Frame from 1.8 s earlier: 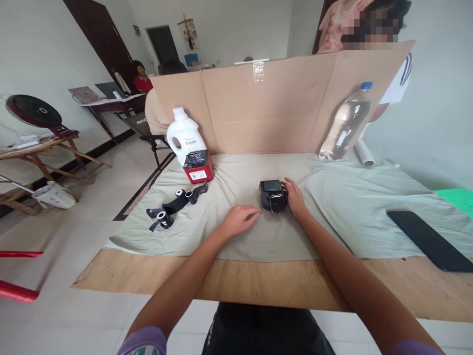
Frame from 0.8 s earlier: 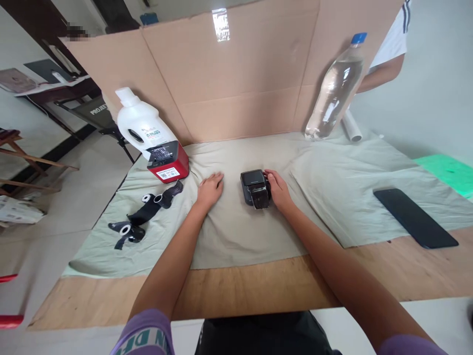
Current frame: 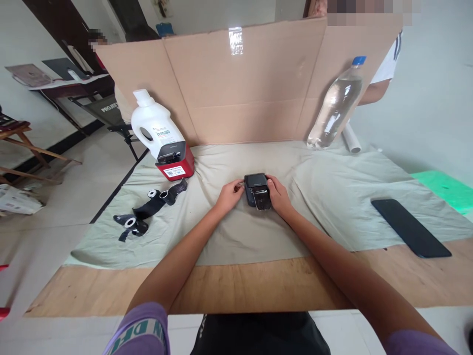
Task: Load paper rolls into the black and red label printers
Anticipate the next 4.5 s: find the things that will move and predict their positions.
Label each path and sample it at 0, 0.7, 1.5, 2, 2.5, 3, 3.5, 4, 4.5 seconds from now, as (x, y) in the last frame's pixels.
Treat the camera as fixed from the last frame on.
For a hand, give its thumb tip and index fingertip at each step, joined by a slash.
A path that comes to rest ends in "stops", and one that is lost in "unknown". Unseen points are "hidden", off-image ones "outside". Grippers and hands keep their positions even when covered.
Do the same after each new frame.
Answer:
left hand: (241, 186)/(244, 181) (242, 188)/(243, 191) (244, 188)/(242, 192) (245, 188)/(242, 191) (246, 188)/(242, 192) (241, 186)/(244, 184) (239, 186)/(245, 182) (239, 186)/(245, 182) (239, 185)/(244, 177)
right hand: (269, 179)/(263, 177) (269, 181)/(261, 180) (268, 181)/(261, 181) (268, 181)/(262, 181) (268, 181)/(262, 182) stops

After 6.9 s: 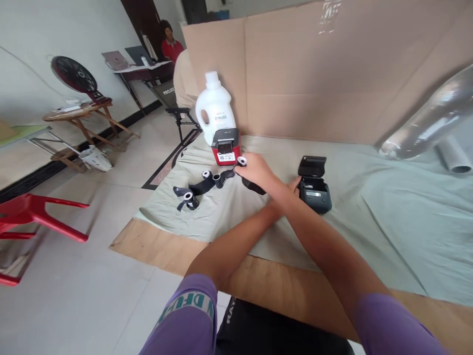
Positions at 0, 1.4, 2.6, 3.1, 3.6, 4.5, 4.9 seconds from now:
black paper roll with white core: (219, 180) (302, 174) (310, 183) (310, 181) (311, 186) (315, 192) hidden
black paper roll with white core: (242, 164) (233, 180) stops
left hand: (298, 189)/(299, 177) (297, 188)/(299, 181) (296, 190)/(305, 177) (295, 190)/(301, 175) (298, 193)/(309, 184) (305, 196)/(312, 191) (307, 197)/(313, 191)
right hand: (238, 169)/(239, 169) (305, 164)/(307, 174) (316, 179)/(312, 181) (320, 176)/(314, 169) (318, 181)/(307, 178) (327, 178)/(321, 174) (328, 185)/(318, 183)

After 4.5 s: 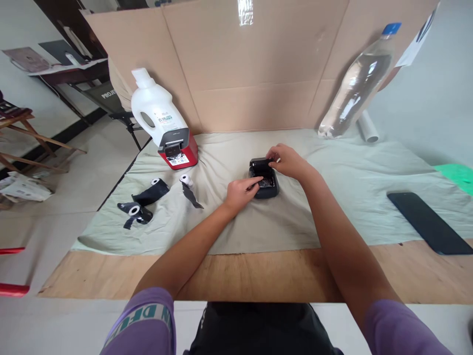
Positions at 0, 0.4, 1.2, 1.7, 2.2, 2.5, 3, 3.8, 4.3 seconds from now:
left hand: (256, 184)/(262, 178) (258, 185)/(263, 178) (258, 180)/(256, 172) (257, 179)/(256, 172) (259, 177)/(256, 172) (256, 174)/(255, 173) stops
right hand: (271, 163)/(266, 161) (273, 170)/(266, 169) (269, 173)/(264, 163) (269, 174)/(265, 164) (276, 175)/(272, 176) (264, 185)/(271, 173) (253, 192)/(275, 169) (255, 189)/(277, 167) (258, 190)/(277, 168)

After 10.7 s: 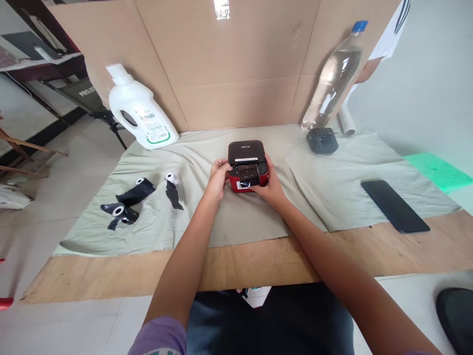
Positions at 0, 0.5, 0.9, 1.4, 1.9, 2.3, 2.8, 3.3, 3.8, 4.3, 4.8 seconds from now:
black paper roll with white core: (171, 180) (171, 180) (171, 180) (171, 180) (171, 180) (171, 180) (168, 179) (227, 153) (244, 157) (243, 166) hidden
black paper roll with white core: hidden hidden hidden hidden (178, 155) (183, 167) stops
left hand: (232, 168)/(226, 163) (228, 164)/(230, 167) (226, 166)/(231, 165) (226, 165)/(230, 165) (229, 163)/(231, 166) (226, 163)/(229, 164) (227, 166)/(231, 164) (226, 165)/(230, 166) (229, 170)/(229, 162) (241, 178)/(247, 172) (241, 177)/(248, 172)
right hand: (247, 185)/(264, 152) (248, 184)/(263, 154) (271, 156)/(259, 145) (250, 165)/(249, 165) (180, 160)/(182, 156) (178, 167)/(187, 160) (166, 181)/(167, 180) (231, 149)/(231, 144) (251, 153)/(247, 149) (250, 150)/(249, 152) (261, 130)/(261, 136)

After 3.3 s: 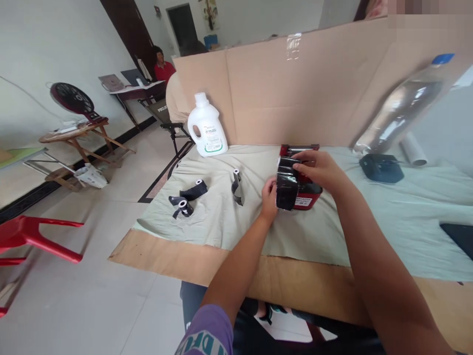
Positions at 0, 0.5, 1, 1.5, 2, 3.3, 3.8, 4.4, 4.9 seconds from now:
black paper roll with white core: (288, 170) (296, 175) (296, 183) hidden hidden hidden hidden hidden hidden
black paper roll with white core: (236, 177) (236, 177) (236, 177) (236, 177) (236, 177) (236, 177) (236, 177) (240, 179) (223, 189)
left hand: (279, 180)/(282, 182) (283, 185)/(283, 178) (293, 195)/(299, 189) (294, 194)/(301, 189) (291, 189)/(290, 177) (289, 188)/(287, 176) (287, 187)/(286, 178) (250, 173)/(245, 165) (227, 186)/(226, 181)
right hand: (290, 166)/(289, 162) (302, 172)/(297, 168) (302, 169)/(299, 170) (319, 152)/(316, 157) (315, 177)/(312, 169) stops

